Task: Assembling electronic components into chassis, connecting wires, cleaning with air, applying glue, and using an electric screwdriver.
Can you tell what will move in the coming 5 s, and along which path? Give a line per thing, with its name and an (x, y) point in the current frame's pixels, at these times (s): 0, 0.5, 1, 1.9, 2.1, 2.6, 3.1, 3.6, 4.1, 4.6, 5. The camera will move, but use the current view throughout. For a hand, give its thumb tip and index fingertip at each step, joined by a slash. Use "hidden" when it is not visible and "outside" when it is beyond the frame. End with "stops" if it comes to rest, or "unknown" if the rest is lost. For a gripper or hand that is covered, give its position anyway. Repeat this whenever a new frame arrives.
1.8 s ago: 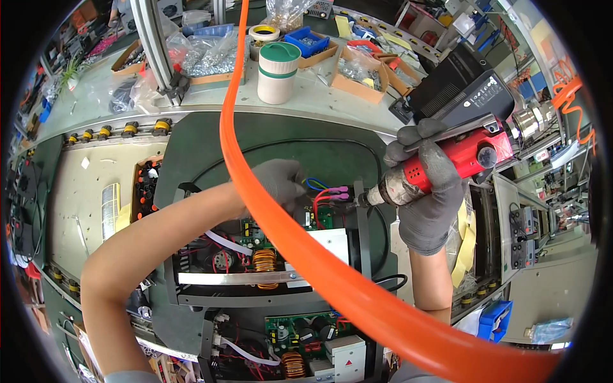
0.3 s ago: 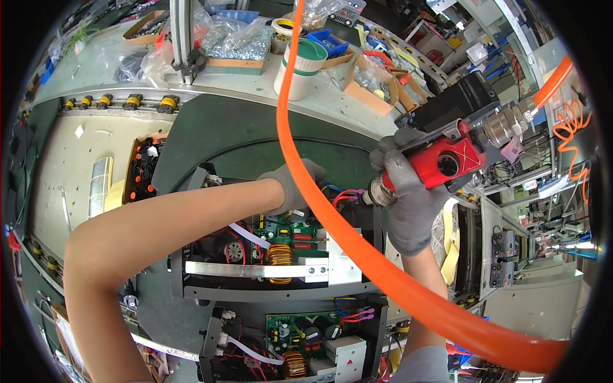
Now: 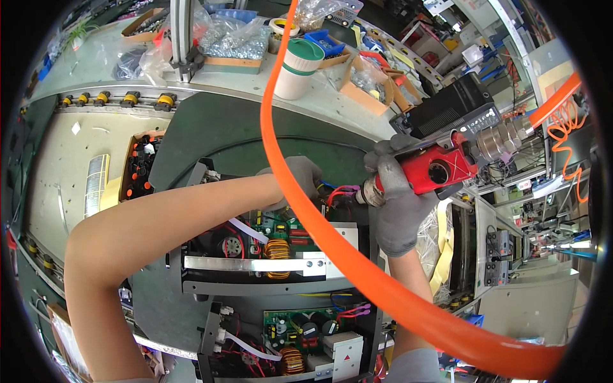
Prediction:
red pneumatic screwdriver: (418, 172) (417, 167) (485, 186) (492, 319) (493, 331) (491, 338) (488, 335) (487, 334) (476, 319) (471, 325) (463, 329)
dark gray metal chassis: (273, 236) (273, 236) (273, 236) (273, 236) (273, 236) (273, 236) (273, 236) (273, 236) (282, 237) (277, 219) (277, 219)
left hand: (314, 197)/(310, 191) (315, 198)/(311, 191) (300, 159)/(307, 159) (334, 318)/(334, 318) (345, 325)/(340, 327) (355, 329)/(339, 326) (354, 318)/(342, 319) (355, 305)/(345, 310) (286, 281)/(295, 261) (323, 277)/(326, 262) (296, 282)/(297, 275)
right hand: (376, 160)/(404, 143) (379, 156)/(399, 141) (500, 160)/(491, 138) (515, 313)/(514, 286) (516, 326)/(519, 297) (513, 334)/(519, 304) (511, 331)/(515, 302) (509, 330)/(514, 302) (499, 317)/(504, 294) (493, 322)/(494, 304) (485, 325)/(486, 306)

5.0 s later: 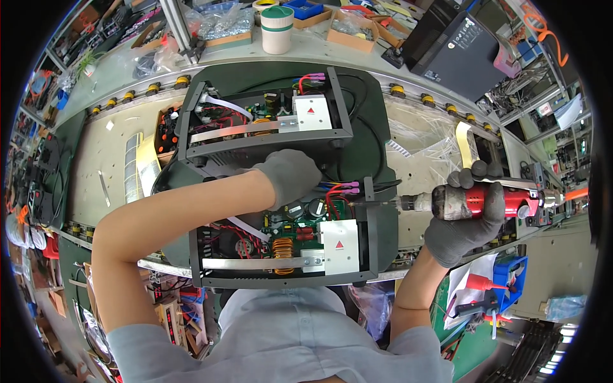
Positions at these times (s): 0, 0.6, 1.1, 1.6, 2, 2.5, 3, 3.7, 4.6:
red pneumatic screwdriver: (473, 202) (444, 189) (420, 163) (396, 154) (386, 157) (388, 159) (393, 158) (403, 162) (431, 82)
left hand: (296, 185)/(299, 181) (322, 184)/(324, 177) (326, 193)/(323, 183) (327, 192)/(325, 183) (329, 190)/(328, 187) (327, 193)/(326, 191) (327, 193)/(329, 190) (318, 195)/(323, 186) (220, 288)/(225, 258)
right hand: (499, 192)/(493, 169) (450, 170)/(459, 149) (373, 157)/(403, 130) (350, 156)/(368, 130) (340, 161)/(358, 138) (341, 162)/(358, 141) (342, 159)/(364, 136) (362, 153)/(388, 129) (410, 62)/(407, 55)

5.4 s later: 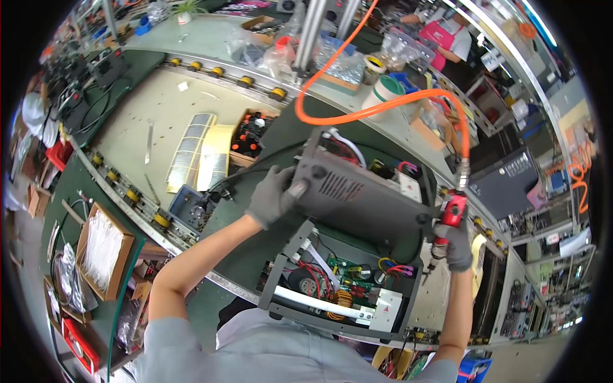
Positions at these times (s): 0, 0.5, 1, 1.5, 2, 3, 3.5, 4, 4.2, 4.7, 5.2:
red pneumatic screwdriver: (447, 224) (449, 192) (454, 262) (447, 330) (490, 330) (447, 311) (479, 314) (533, 216) (514, 171) (485, 133) (477, 102)
dark gray metal chassis: (364, 191) (369, 161) stops
dark gray metal chassis: (343, 285) (343, 285) (343, 285) (341, 292) (353, 272) stops
left hand: (305, 186)/(296, 170) (332, 127)/(309, 146) (256, 268)/(262, 231) (278, 299)/(273, 263) (230, 182)/(233, 177) (225, 173)/(231, 168) (216, 155)/(226, 155) (335, 152)/(345, 153) (352, 155)/(360, 165) (336, 144)/(343, 158) (332, 124)/(340, 139)
right hand: (439, 228)/(441, 211) (442, 194)/(439, 187) (452, 218)/(449, 206) (436, 331)/(441, 308) (504, 324)/(506, 297) (463, 305)/(464, 282) (500, 309)/(505, 283) (558, 215)/(559, 184) (543, 163)/(540, 131) (503, 118)/(499, 87) (491, 83)/(474, 51)

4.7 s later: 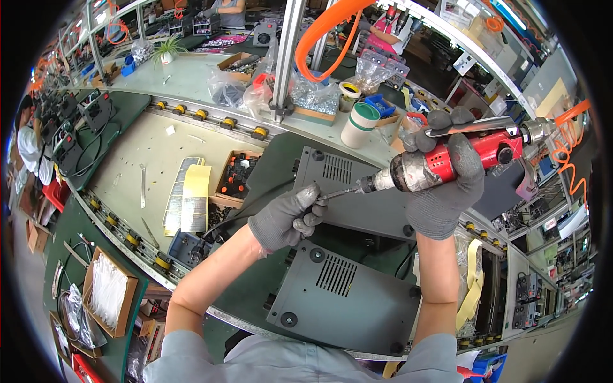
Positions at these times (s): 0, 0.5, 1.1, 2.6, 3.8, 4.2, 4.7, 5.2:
red pneumatic screwdriver: (444, 162) (431, 137) (376, 115) (337, 88) (505, 192) (468, 149) (460, 151) (458, 149)
left hand: (312, 188)/(321, 199) (307, 170)/(317, 181) (252, 207)/(266, 198) (261, 210)/(271, 207) (368, 202)/(376, 216) (345, 167)/(355, 161) (347, 178)/(356, 174) (352, 172)/(357, 176)
right hand: (460, 145)/(456, 112) (441, 116)/(426, 84) (359, 103)/(358, 94) (318, 92)/(316, 87) (513, 178)/(505, 141) (457, 140)/(455, 134) (447, 143)/(443, 138) (446, 143)/(441, 142)

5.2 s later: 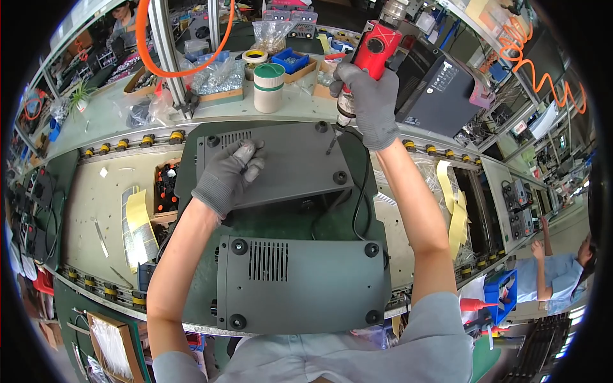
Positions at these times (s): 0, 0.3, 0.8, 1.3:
red pneumatic screwdriver: (364, 69) (365, 72) (405, 95) (365, 233)
left hand: (249, 144)/(259, 145) (242, 137)/(253, 143) (232, 214)/(250, 211) (227, 263)/(249, 274)
right hand: (344, 68)/(340, 69) (344, 71)/(340, 74) (404, 67)/(388, 51) (399, 207)/(343, 103)

